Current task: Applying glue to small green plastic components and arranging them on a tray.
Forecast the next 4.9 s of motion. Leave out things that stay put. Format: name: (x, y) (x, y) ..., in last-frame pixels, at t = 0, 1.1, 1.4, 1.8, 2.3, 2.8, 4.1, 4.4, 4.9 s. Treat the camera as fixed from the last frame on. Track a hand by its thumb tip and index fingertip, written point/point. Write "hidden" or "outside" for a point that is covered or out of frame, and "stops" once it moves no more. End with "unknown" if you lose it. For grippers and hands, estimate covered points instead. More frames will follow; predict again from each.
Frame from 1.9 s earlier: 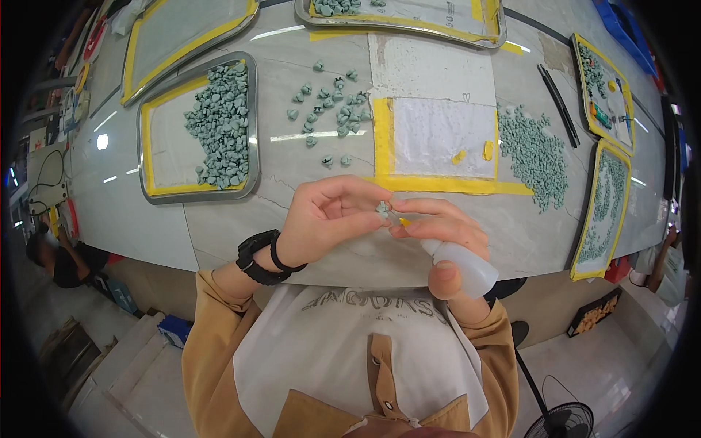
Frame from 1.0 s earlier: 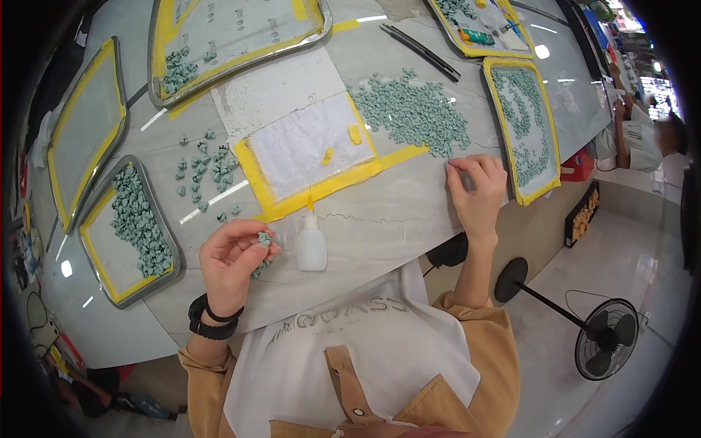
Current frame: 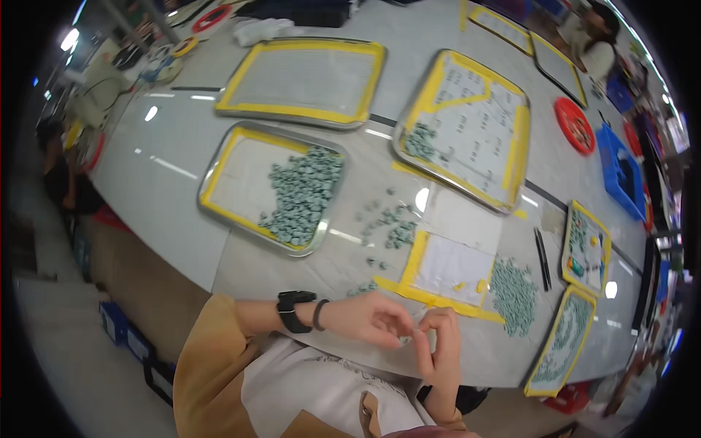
white glue bottle with yellow nozzle: (404, 329) (404, 329) (404, 329) (404, 329) (404, 329) (404, 329) (445, 355) stops
left hand: (396, 343)/(412, 330) (394, 317)/(409, 305) (391, 312)/(404, 302) (391, 306)/(404, 298) (390, 265)/(402, 253) (378, 272)/(390, 267) (396, 304)/(413, 296) stops
right hand: (416, 333)/(423, 328) (413, 315)/(415, 317) (407, 309)/(415, 311) (407, 312)/(414, 307) (380, 406)/(380, 409) outside/(378, 421) (437, 348)/(423, 325) (432, 340)/(419, 323) (439, 348)/(426, 321)

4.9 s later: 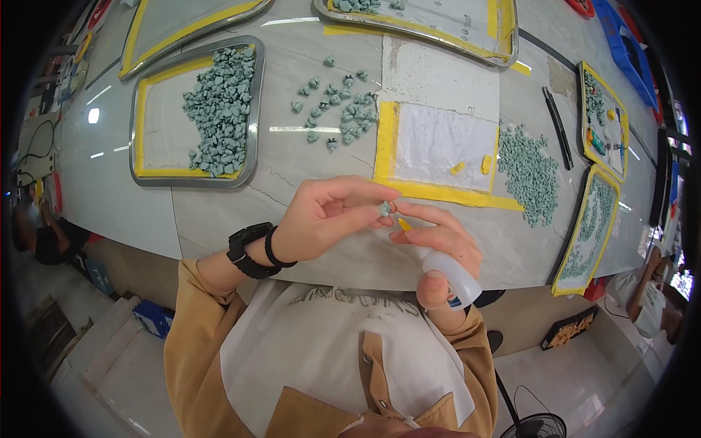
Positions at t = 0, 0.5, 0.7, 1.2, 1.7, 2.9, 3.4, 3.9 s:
white glue bottle with yellow nozzle: (448, 275) (417, 237) (417, 237) (417, 237) (417, 237) hidden hidden hidden
small green plastic component: (386, 208) (354, 204) (359, 211) (364, 224) (385, 249) (379, 209) (385, 215) (382, 214)
tiny green plastic piece: hidden hidden hidden (528, 225) hidden hidden (390, 214) (385, 213)
left hand: (369, 213)/(392, 195) (350, 212)/(369, 188) (356, 218)/(368, 193) (357, 231)/(373, 211) (376, 260)/(401, 233) (369, 213)/(383, 189) (372, 224)/(384, 201) (370, 219)/(383, 204)
right hand: (435, 279)/(412, 231) (504, 225)/(513, 214) (531, 232)/(537, 230) (530, 233)/(535, 232) (425, 250)/(429, 242) (407, 227)/(411, 219) (401, 222)/(399, 214) (393, 226)/(393, 212)

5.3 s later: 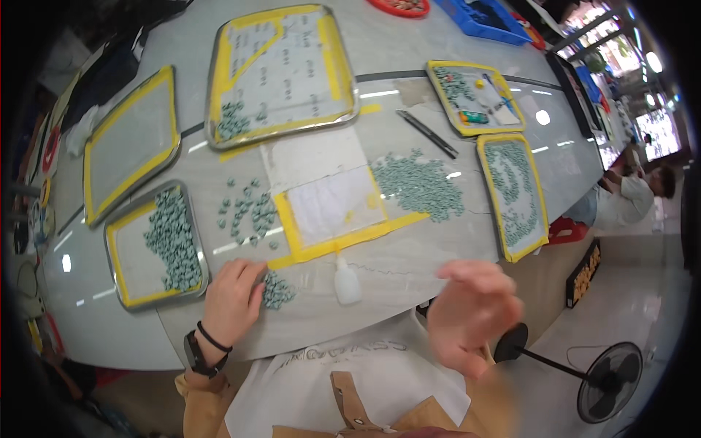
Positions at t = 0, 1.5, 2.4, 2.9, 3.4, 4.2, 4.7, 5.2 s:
white glue bottle with yellow nozzle: hidden (375, 315) (344, 300) (347, 299) (342, 283) (339, 274) stops
small green plastic component: hidden (281, 283) (306, 280) (306, 281) (287, 277) (295, 282) (310, 312) (319, 299)
tiny green plastic piece: hidden hidden hidden hidden hidden (466, 214) (412, 249) (324, 300)
left hand: (259, 285)/(262, 270) (276, 289)/(280, 270) (301, 294)/(304, 271) (298, 293)/(302, 272) (281, 286)/(283, 268) (289, 288)/(292, 271) (305, 318)/(311, 298) (311, 309)/(317, 289)
right hand: (471, 386)/(515, 299) (343, 336)/(328, 283) (344, 317)/(319, 285) (343, 304)/(323, 287) (340, 271)/(331, 253) (471, 217)/(474, 216) (340, 310)/(342, 305) (331, 303)/(329, 293)

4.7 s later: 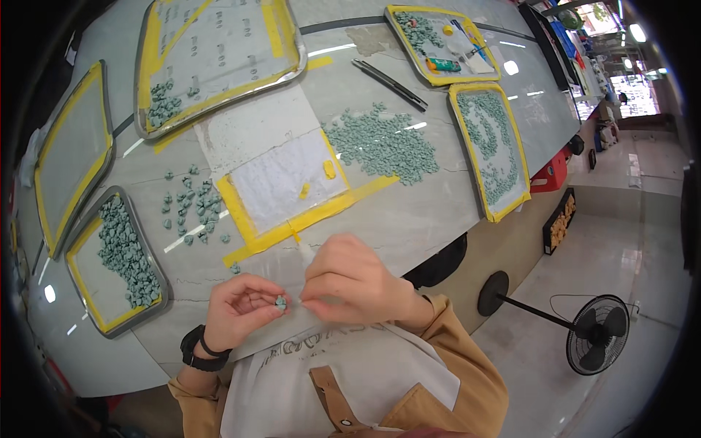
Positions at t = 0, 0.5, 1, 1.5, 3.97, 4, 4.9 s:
white glue bottle with yellow nozzle: (308, 256) (308, 256) (308, 256) (308, 256) (308, 256) (308, 256) (327, 291)
small green plastic component: (280, 302) (286, 288) (285, 286) (278, 277) hidden hidden hidden
tiny green plastic piece: (384, 217) (291, 290) (288, 284) (280, 277) hidden hidden hidden
left hand: (276, 310)/(278, 286) (279, 300)/(282, 277) (278, 297)/(283, 280) (272, 288)/(275, 270) (237, 261)/(237, 252) (239, 262)/(240, 253) (229, 268)/(233, 250)
right hand: (310, 299)/(311, 295) (300, 291)/(295, 283) (297, 288)/(293, 280) (292, 282)/(282, 273) (487, 403)/(545, 341) (471, 375)/(506, 276) (287, 316)/(280, 258)

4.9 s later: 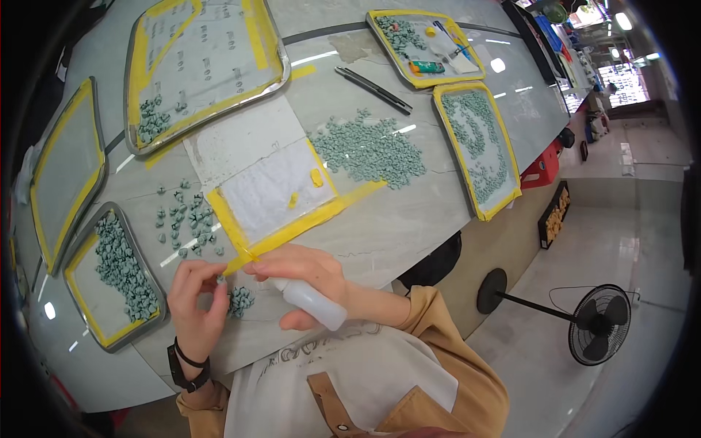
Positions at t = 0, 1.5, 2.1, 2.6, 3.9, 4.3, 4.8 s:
white glue bottle with yellow nozzle: (311, 302) (342, 297) (348, 292) (304, 280) stops
small green plastic component: (221, 279) (255, 282) (256, 282) (244, 282) (283, 304) (292, 309) (256, 288)
left hand: (220, 284)/(223, 266) (251, 294)/(249, 273) (251, 295)/(251, 274) (238, 292)/(237, 271) (276, 312)/(280, 289) (290, 320)/(292, 304) (256, 300)/(253, 280)
right hand: (275, 328)/(263, 273) (300, 310)/(273, 292) (304, 316)/(275, 288) (307, 262)/(286, 246) (299, 284)/(287, 283) (297, 295)/(288, 292) (275, 289)/(277, 285)

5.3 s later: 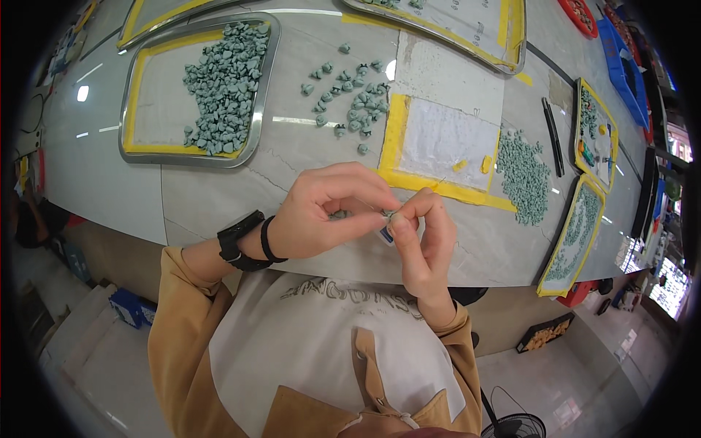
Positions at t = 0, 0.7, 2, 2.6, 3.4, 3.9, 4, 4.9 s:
white glue bottle with yellow nozzle: (389, 232) (389, 232) (389, 232) (389, 232) (389, 232) (388, 228) (387, 228) (443, 288)
small green plastic component: hidden hidden hidden hidden hidden hidden (346, 198) (385, 205)
left hand: (371, 222)/(390, 206) (372, 218)/(385, 201) (372, 213)/(391, 200) (373, 216)/(392, 198) (358, 169)/(371, 159) (337, 200)/(349, 184) (336, 203)/(347, 192) (372, 208)/(383, 197)
right hand: (392, 220)/(398, 222) (387, 220)/(397, 218) (392, 220)/(396, 214) (393, 217)/(402, 210) (402, 210)/(406, 204) (377, 247)/(398, 205) (377, 244)/(397, 205) (437, 322)/(416, 240)

